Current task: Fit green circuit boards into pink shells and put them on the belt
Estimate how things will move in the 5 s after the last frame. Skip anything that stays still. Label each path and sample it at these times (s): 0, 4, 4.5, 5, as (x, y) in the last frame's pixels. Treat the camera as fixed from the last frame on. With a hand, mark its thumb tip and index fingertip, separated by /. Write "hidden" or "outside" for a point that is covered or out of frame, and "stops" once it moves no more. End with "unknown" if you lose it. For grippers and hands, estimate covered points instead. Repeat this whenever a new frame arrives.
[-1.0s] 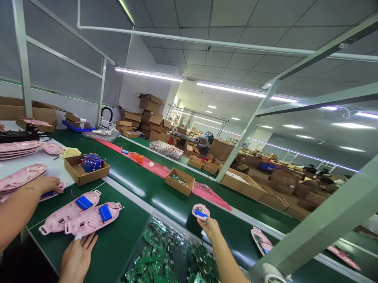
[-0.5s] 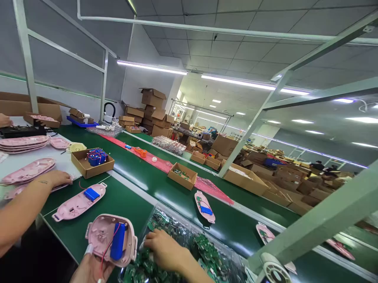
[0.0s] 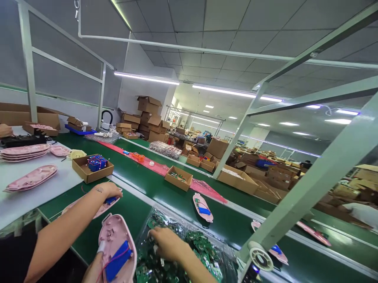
pink shell with blue battery: (116, 250) outside stops
small green circuit board: hidden (156, 269) (157, 275) (154, 278)
left hand: (115, 183)/(120, 186) (161, 264)/(160, 253) (161, 268)/(157, 256) (158, 273)/(152, 255)
right hand: (159, 248)/(151, 243) outside unknown

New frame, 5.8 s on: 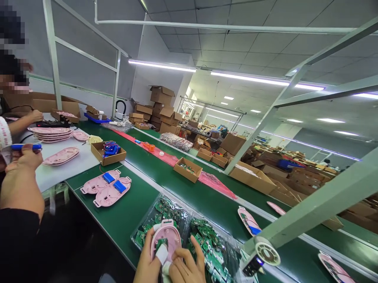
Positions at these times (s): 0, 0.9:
left hand: (161, 243)/(157, 227) (122, 215)/(123, 209)

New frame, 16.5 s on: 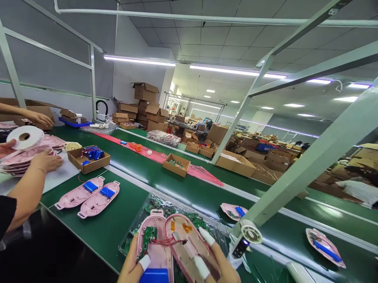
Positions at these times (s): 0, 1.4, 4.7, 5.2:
pink shell with blue battery: (155, 252) (147, 242) (147, 228) (186, 183)
pink cover shell with orange tape: (190, 245) (181, 237) (168, 209) (187, 199)
small green circuit board: (149, 235) (146, 230) (141, 208) (182, 176)
left hand: (144, 247)/(140, 227) (140, 256)/(147, 234) (139, 221)/(138, 205) (188, 180)/(184, 170)
right hand: (202, 257)/(200, 233) (160, 252)/(153, 239) (163, 213)/(160, 203) unknown

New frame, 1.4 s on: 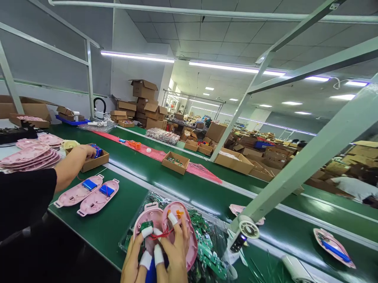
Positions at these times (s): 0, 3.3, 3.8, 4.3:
pink shell with blue battery: (148, 240) (147, 226) (185, 181) (181, 182)
pink cover shell with orange tape: (180, 234) (168, 207) (186, 197) (195, 192)
small green circuit board: (146, 228) (141, 206) (181, 174) hidden
left hand: (141, 253)/(147, 231) (139, 219)/(138, 203) (187, 178)/(183, 168) (176, 179)/(176, 169)
right hand: (160, 249)/(153, 236) (163, 210)/(160, 201) unknown

